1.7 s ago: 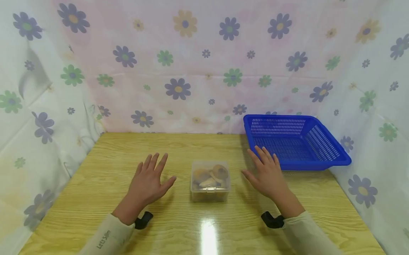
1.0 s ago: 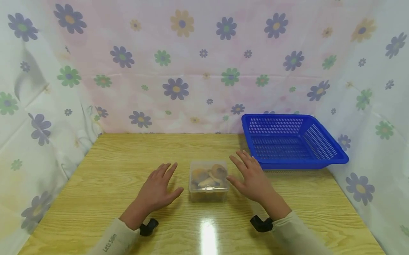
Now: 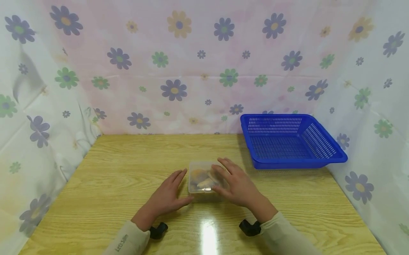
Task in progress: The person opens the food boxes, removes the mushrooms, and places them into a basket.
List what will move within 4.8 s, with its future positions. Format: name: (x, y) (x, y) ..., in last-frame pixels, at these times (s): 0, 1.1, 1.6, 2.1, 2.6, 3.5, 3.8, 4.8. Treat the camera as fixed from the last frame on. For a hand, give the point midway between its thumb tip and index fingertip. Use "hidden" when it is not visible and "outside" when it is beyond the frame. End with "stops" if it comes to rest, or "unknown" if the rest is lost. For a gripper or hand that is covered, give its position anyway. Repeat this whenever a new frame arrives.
left hand: (186, 183) (192, 178) (195, 176) (197, 176) (197, 176) (194, 177) stops
right hand: (208, 176) (199, 184) (197, 184) (198, 185) (198, 183) (201, 172) (203, 166) (216, 144)

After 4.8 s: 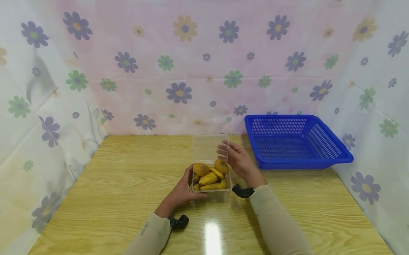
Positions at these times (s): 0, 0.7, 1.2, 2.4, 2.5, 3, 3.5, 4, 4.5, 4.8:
right hand: (220, 144) (222, 149) (221, 152) (214, 160) (213, 161) (214, 165) (213, 165) (213, 166) (214, 163) (216, 161)

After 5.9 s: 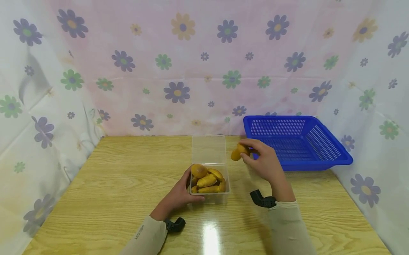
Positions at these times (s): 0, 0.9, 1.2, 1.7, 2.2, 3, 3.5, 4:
yellow mushroom with brown cap: (240, 152) (258, 145) (263, 145) (270, 145) (271, 148) (278, 150) (288, 150) (274, 156)
right hand: (236, 149) (257, 141) (263, 139) (269, 140) (268, 142) (270, 145) (280, 146) (281, 148)

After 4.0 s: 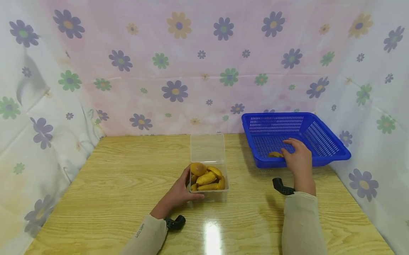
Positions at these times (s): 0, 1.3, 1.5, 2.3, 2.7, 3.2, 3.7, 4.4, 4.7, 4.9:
right hand: (279, 145) (248, 145) (242, 147) (228, 153) (222, 157) (215, 163) (211, 169) (208, 174) stops

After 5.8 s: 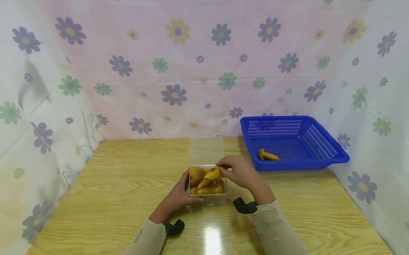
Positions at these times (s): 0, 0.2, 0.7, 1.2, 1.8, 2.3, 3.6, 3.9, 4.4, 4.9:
yellow mushroom with thick stem: (214, 174) (218, 171) (226, 167) (233, 163) (241, 157) (249, 153) (268, 147) (271, 148) (274, 151) (277, 154)
right hand: (213, 168) (216, 165) (224, 161) (232, 156) (241, 151) (250, 146) (271, 140) (274, 141) (278, 144) (280, 146)

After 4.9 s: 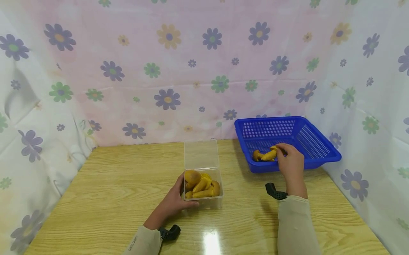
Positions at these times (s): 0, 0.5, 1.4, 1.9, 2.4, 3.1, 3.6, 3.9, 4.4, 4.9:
right hand: (273, 146) (275, 148) (274, 150) (262, 147) (249, 149) (231, 154) (219, 158) (214, 161) (206, 165) (199, 169)

